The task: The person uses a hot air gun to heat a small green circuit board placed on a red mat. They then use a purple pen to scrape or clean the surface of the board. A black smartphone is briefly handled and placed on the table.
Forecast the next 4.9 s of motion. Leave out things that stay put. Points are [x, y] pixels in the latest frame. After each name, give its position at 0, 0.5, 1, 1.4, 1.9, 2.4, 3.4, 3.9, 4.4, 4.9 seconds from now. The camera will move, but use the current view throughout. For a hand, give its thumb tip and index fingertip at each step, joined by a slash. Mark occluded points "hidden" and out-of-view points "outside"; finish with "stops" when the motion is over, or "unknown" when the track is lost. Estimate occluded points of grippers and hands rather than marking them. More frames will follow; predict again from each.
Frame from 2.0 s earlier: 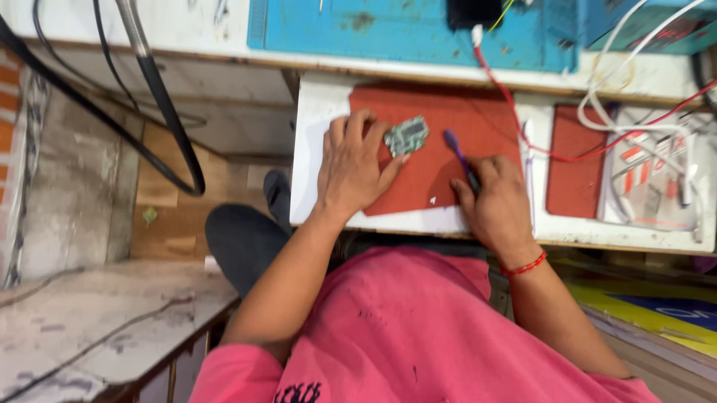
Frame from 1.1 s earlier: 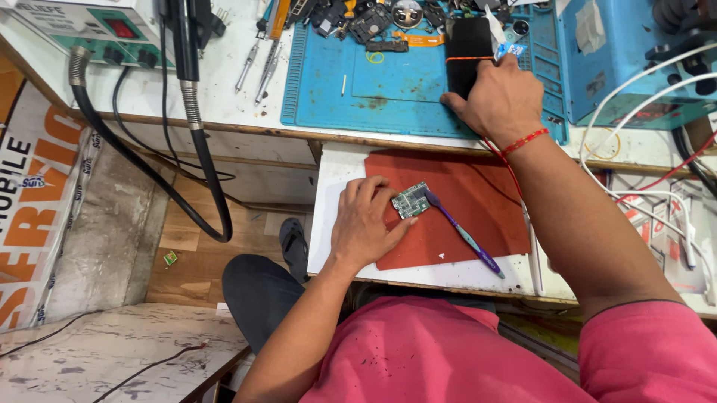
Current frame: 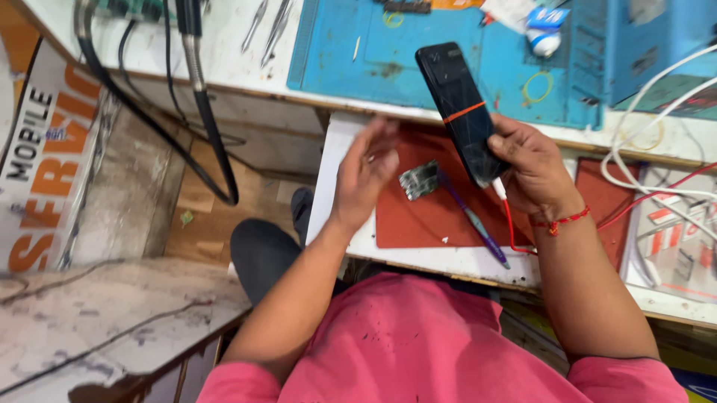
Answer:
black smartphone with orange rubber band: [462, 114] [427, 167] [433, 166] [440, 178] [434, 184] [433, 187] [373, 141] [357, 135] [363, 132] [395, 117]
red charging cable with white plug: [527, 250] [562, 266] [570, 268] [561, 272] [554, 270] [545, 265] [546, 253] [533, 243] [537, 239] [560, 245]
left hand: [396, 156]/[385, 116] [431, 136]/[406, 102] [450, 141]/[417, 109] [402, 131]/[437, 141] [382, 136]/[426, 140] [379, 144]/[425, 144] [336, 108]/[379, 92] [290, 119]/[345, 90] [295, 116]/[350, 90] [354, 89]/[402, 79]
right hand: [492, 137]/[467, 117] [456, 160]/[412, 165] [458, 165]/[422, 175] [477, 157]/[410, 162] [474, 162]/[431, 159] [470, 169]/[415, 164] [448, 160]/[409, 153] [419, 171]/[423, 161] [420, 170]/[426, 163] [449, 158]/[445, 132]

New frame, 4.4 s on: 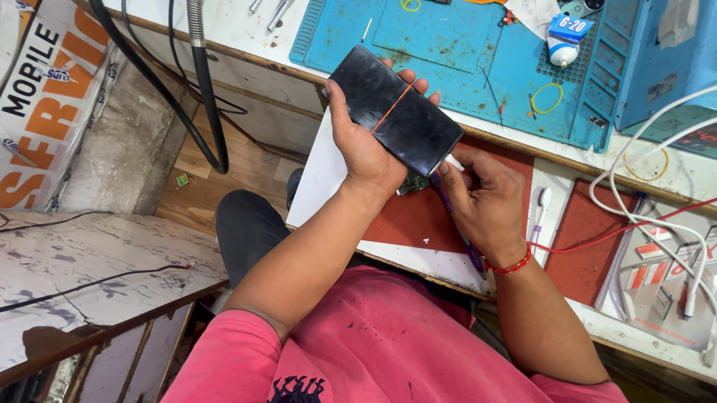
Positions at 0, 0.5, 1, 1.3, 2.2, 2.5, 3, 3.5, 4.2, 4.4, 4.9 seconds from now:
purple toothbrush: [454, 214] [454, 214] [454, 214] [454, 214] [432, 201] [427, 190] [409, 185] [419, 194] [435, 170] [436, 169] [420, 182]
black smartphone with orange rubber band: [395, 110] [437, 99] [495, 77] [489, 86] [483, 102] stops
red charging cable with white plug: [555, 250] [574, 260] [525, 251] [523, 261] [541, 252] stops
left hand: [325, 83]/[386, 66] [390, 66]/[440, 65] [425, 169]/[411, 141] [404, 200]/[393, 160] [402, 201]/[390, 170] [401, 201]/[391, 173] [401, 201]/[389, 170] [401, 198]/[387, 165] [404, 199]/[390, 173] stops
right hand: [442, 163]/[448, 157] [473, 156]/[473, 129] [520, 99]/[520, 79] [515, 113]/[540, 102] [439, 210]/[431, 186] [439, 215]/[420, 180] [435, 219]/[415, 184] [439, 221]/[417, 184] [447, 209]/[427, 175] [449, 209]/[429, 176] [447, 215]/[423, 179]

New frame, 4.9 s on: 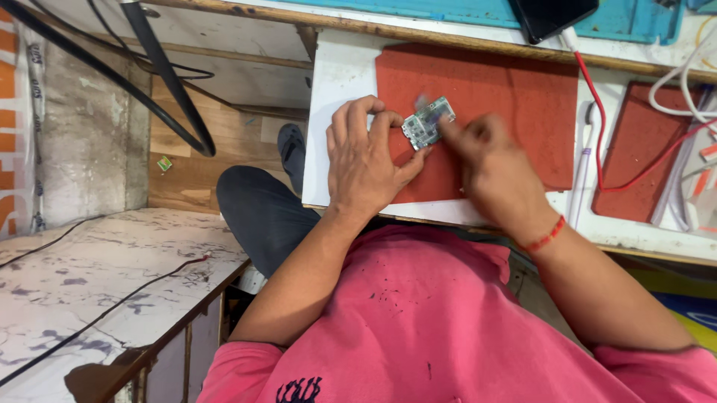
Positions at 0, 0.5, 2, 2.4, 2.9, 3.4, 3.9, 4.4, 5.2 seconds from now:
purple toothbrush: [443, 125] [431, 147] [431, 143] [433, 139] [446, 132] [439, 133] [454, 130] [443, 131] [457, 120]

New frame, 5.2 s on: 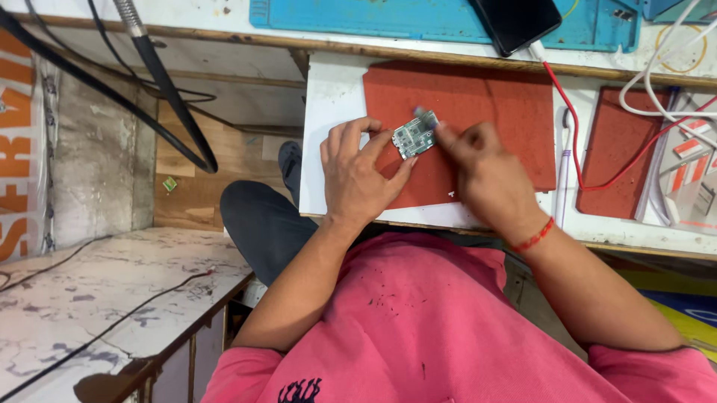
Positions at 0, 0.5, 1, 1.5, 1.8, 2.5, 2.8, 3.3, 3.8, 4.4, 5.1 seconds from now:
purple toothbrush: [438, 128] [430, 136] [434, 160] [433, 139] [418, 148] [425, 132] [437, 116] [434, 146] [404, 133] [422, 134] [421, 143]
left hand: [410, 162]/[393, 135] [408, 162]/[390, 131] [409, 158]/[386, 120] [411, 157]/[391, 126] [412, 158]/[388, 131] [416, 157]/[390, 128] [413, 157]/[388, 128] [412, 158]/[384, 124] [410, 158]/[386, 123] [410, 158]/[389, 131] [411, 162]/[391, 137]
right hand: [461, 170]/[434, 135] [459, 171]/[429, 135] [461, 183]/[433, 148] [468, 164]/[438, 134] [459, 166]/[429, 133] [462, 160]/[431, 125] [457, 151]/[433, 122] [463, 173]/[430, 140] [449, 168]/[415, 136] [456, 160]/[427, 130] [459, 164]/[430, 133]

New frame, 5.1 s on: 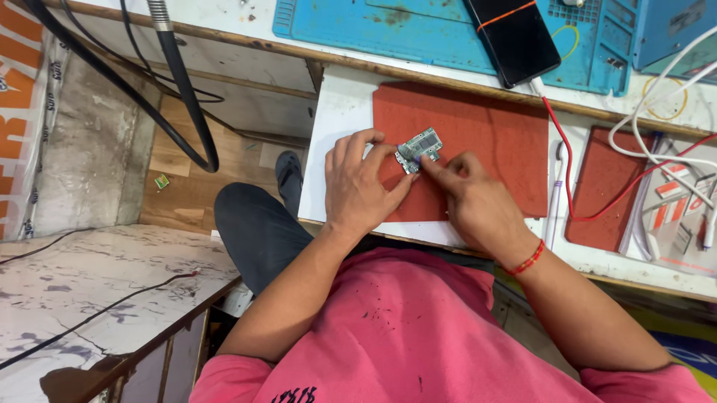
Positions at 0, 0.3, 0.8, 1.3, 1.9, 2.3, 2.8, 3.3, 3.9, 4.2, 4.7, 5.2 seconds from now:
purple toothbrush: [421, 161] [439, 144] [438, 146] [412, 155] [438, 154] [522, 121] [537, 81] [541, 61] [585, 79] [593, 88] [567, 69] [547, 39]
red charging cable with white plug: [575, 219] [575, 219] [575, 219] [575, 219] [575, 219] [575, 219] [575, 219] [638, 190] [636, 205] [639, 205] [581, 253] [581, 253]
right hand: [457, 184]/[431, 152] [459, 185]/[435, 151] [459, 184]/[432, 151] [447, 190]/[420, 158] [460, 190]/[437, 158] [496, 133]/[516, 116] [524, 85]/[539, 83] [527, 77]/[546, 80] [562, 67]/[576, 65] [551, 72]/[574, 72] [535, 75]/[575, 60] [520, 42]/[541, 35]

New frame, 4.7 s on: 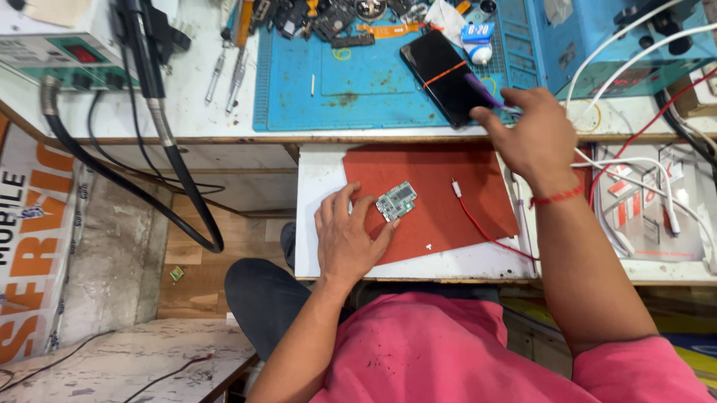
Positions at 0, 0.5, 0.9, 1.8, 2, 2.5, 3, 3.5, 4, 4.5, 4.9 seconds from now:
purple toothbrush: [501, 109] [480, 87] [346, 44] [340, 92] [364, 98] [429, 198] [440, 201] [406, 197] [410, 204] [410, 199] [405, 210]
black smartphone with orange rubber band: [446, 76] [443, 74] [267, 49] [293, 79] [297, 76] [297, 76] [309, 104] [297, 123] [297, 123] hidden hidden
left hand: [395, 225]/[374, 201] [396, 225]/[374, 198] [397, 223]/[374, 198] [397, 218]/[375, 192] [397, 219]/[374, 192] [394, 223]/[373, 199] [369, 143]/[320, 100] [392, 226]/[374, 200] [390, 224]/[373, 206] [394, 234]/[375, 207] [399, 218]/[375, 201]
right hand: [475, 117]/[506, 100] [458, 93]/[475, 84] [320, 54]/[323, 64] [317, 111]/[331, 98] [350, 100]/[350, 91] [429, 185]/[418, 184] [443, 209]/[436, 194] [428, 227]/[404, 201] [441, 231]/[410, 204] [440, 226]/[411, 203] [433, 227]/[412, 203]

